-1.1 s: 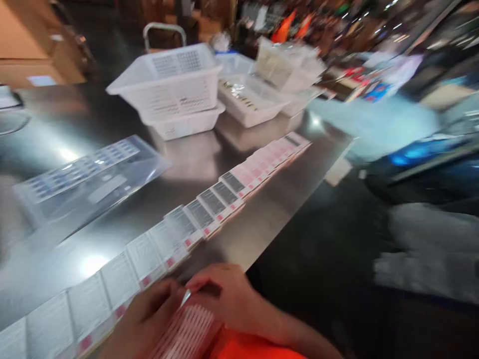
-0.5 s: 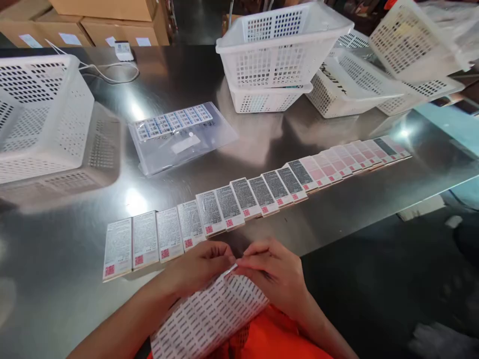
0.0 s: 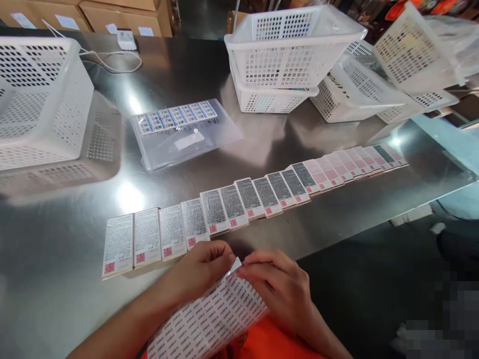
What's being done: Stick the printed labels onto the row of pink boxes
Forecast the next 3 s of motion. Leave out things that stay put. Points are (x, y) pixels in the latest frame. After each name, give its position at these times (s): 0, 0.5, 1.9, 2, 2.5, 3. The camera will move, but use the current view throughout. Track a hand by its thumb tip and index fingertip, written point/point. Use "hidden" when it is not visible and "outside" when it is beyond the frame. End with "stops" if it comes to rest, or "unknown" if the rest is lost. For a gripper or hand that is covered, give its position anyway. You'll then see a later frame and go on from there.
white sheet of printed labels: (208, 319) (225, 316) (222, 305) (216, 304) (202, 311) (202, 314)
left hand: (239, 254)/(227, 269) (236, 260)/(227, 278) (234, 251)/(225, 271) (233, 250)/(225, 270) (241, 257)/(229, 269) (243, 263)/(229, 270)
right hand: (249, 273)/(237, 277) (246, 209)/(247, 215) (252, 222)/(260, 220) (246, 253)/(254, 245) (239, 273)/(248, 269) (238, 270)/(229, 268)

